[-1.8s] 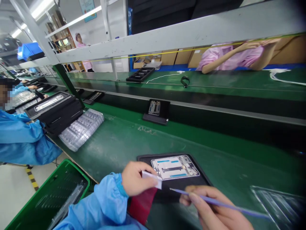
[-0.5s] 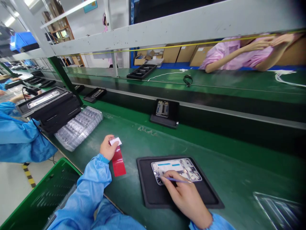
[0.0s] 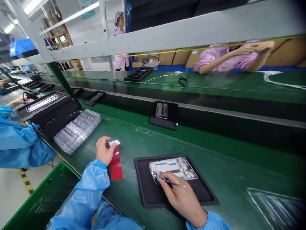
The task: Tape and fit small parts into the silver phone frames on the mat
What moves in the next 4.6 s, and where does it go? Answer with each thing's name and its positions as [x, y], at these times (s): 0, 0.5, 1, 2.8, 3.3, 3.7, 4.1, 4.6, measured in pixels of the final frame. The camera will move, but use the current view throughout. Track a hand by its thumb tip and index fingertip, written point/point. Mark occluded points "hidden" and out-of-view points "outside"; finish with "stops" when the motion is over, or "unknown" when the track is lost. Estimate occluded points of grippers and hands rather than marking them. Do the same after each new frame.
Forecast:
purple tweezers: [172, 183] outside outside hidden outside outside [234, 227] outside
black foam mat: [174, 181] [178, 186] [199, 210] outside [208, 227] [199, 222] [201, 226] [204, 225]
silver phone frame: [173, 169] [178, 171] [203, 199] [227, 226] [215, 215] [220, 219] [217, 223] [217, 221]
left hand: [113, 144]/[110, 139] [152, 168]/[157, 162] [165, 174]/[177, 174] [207, 207]/[188, 188] [213, 223]/[195, 193] [213, 227]/[203, 202] [200, 219]/[202, 195] [200, 217]/[204, 196]
right hand: [160, 178]/[160, 181] outside outside unknown

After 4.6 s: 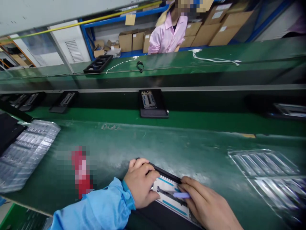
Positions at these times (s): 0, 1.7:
black foam mat: [163, 204] [168, 211]
silver phone frame: [171, 195] [178, 202]

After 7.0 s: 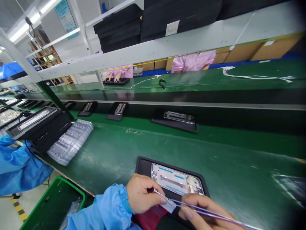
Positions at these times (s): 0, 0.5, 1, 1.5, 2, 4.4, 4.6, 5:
purple tweezers: hidden hidden [200, 193] [168, 168] [168, 170] outside [299, 204] [206, 192]
red and white tape strip: [153, 215] [153, 216] [144, 204] [124, 173] [125, 174] [119, 163] stops
black foam mat with white tag: [170, 190] [170, 190] [170, 190] [170, 190] [170, 190] [189, 209] [188, 209] [176, 199]
silver phone frame: [177, 181] [177, 181] [177, 181] [177, 181] [177, 181] [201, 210] [202, 211] [191, 206]
left hand: [171, 203]/[165, 196] [168, 202]/[165, 200] [152, 184]/[151, 181] [125, 153]/[124, 152] [124, 153]/[124, 152] [165, 174]/[168, 174] [181, 187]/[184, 184] [197, 201]/[194, 198]

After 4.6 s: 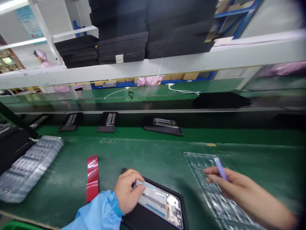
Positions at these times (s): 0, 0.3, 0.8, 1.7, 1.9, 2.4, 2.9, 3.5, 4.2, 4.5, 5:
purple tweezers: [207, 175] [160, 184] [161, 195] [164, 201] [162, 199] [162, 205] [160, 198] [163, 197] [161, 199] [162, 197] [162, 206]
black foam mat with white tag: [151, 204] [142, 199] [142, 202] [147, 206] [147, 207] stops
silver phone frame: [158, 202] [151, 200] [151, 201] [154, 199] stops
left hand: [144, 185]/[146, 182] [154, 195]/[154, 192] [149, 191]/[149, 187] [144, 192]/[145, 182] stops

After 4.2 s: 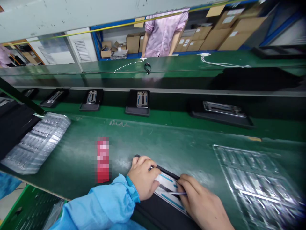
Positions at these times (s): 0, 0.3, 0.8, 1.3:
black foam mat with white tag: [163, 200] [163, 200] [163, 200] [169, 202]
silver phone frame: [171, 191] [171, 191] [171, 191] [177, 194]
right hand: [181, 186]/[178, 182] [180, 186]/[177, 183] [183, 193]/[177, 183] unknown

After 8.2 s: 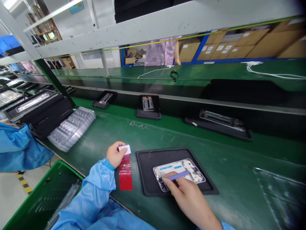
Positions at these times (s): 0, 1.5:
purple tweezers: [176, 177] outside
red and white tape strip: [125, 169] [123, 158]
right hand: [164, 177]/[164, 181] outside

